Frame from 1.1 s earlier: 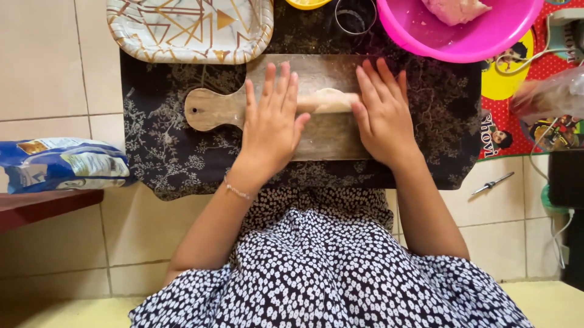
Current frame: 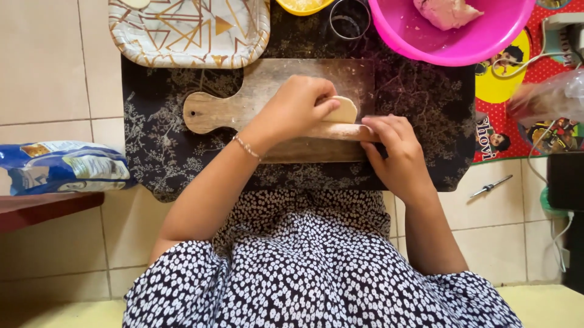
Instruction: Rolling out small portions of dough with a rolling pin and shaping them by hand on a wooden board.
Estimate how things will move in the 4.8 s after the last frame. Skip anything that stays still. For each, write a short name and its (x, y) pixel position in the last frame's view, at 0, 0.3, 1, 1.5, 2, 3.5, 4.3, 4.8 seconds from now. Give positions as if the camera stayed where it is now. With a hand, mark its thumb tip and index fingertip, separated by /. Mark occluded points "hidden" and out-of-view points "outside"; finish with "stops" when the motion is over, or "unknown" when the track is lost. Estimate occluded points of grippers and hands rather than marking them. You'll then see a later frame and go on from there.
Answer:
wooden rolling pin: (334, 131) (335, 141) (326, 101) (325, 112) (327, 126) (325, 119) (327, 108) (327, 109)
small flat dough disc: (337, 110) (332, 107) (327, 107) (325, 110) (326, 108) (325, 115) stops
left hand: (335, 106)/(329, 105) (332, 97)/(325, 100) (309, 109)/(300, 75) (301, 129)/(298, 95) (301, 158)/(300, 124) (295, 140)/(288, 114) (296, 134)/(290, 101) (295, 132)/(290, 98)
right hand: (364, 141)/(363, 121) (375, 143)/(368, 130) (358, 108)/(358, 75) (353, 119)/(358, 89) (352, 145)/(361, 111) (357, 135)/(365, 108) (351, 131)/(362, 91) (365, 125)/(374, 83)

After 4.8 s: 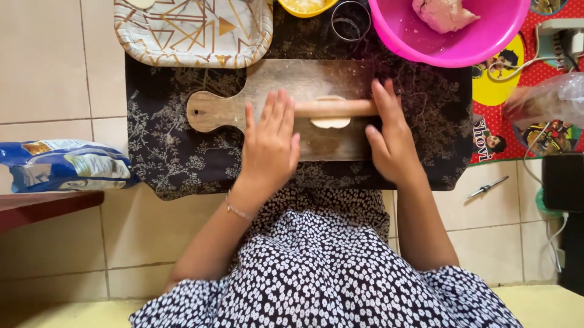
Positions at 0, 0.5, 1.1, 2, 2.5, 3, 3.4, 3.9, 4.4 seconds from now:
wooden rolling pin: (328, 108) (326, 90) (331, 86) (322, 99) (314, 100) (314, 107) (316, 105) (317, 114) (321, 132)
small flat dough disc: (330, 112) (330, 90) (334, 99) (316, 103) stops
left hand: (297, 132)/(292, 98) (323, 108)/(314, 68) (330, 99)/(327, 96) (287, 79)/(269, 39) (294, 101)/(280, 61) (290, 113)/(280, 75) (290, 109)/(280, 71) (293, 127)/(284, 90) (296, 164)/(286, 126)
right hand: (367, 125)/(376, 83) (360, 107)/(356, 82) (361, 108)/(360, 85) (360, 113)/(352, 89) (351, 115)/(354, 82) (347, 124)/(351, 90) (347, 120)/(351, 87) (347, 138)/(353, 103) (360, 161)/(367, 128)

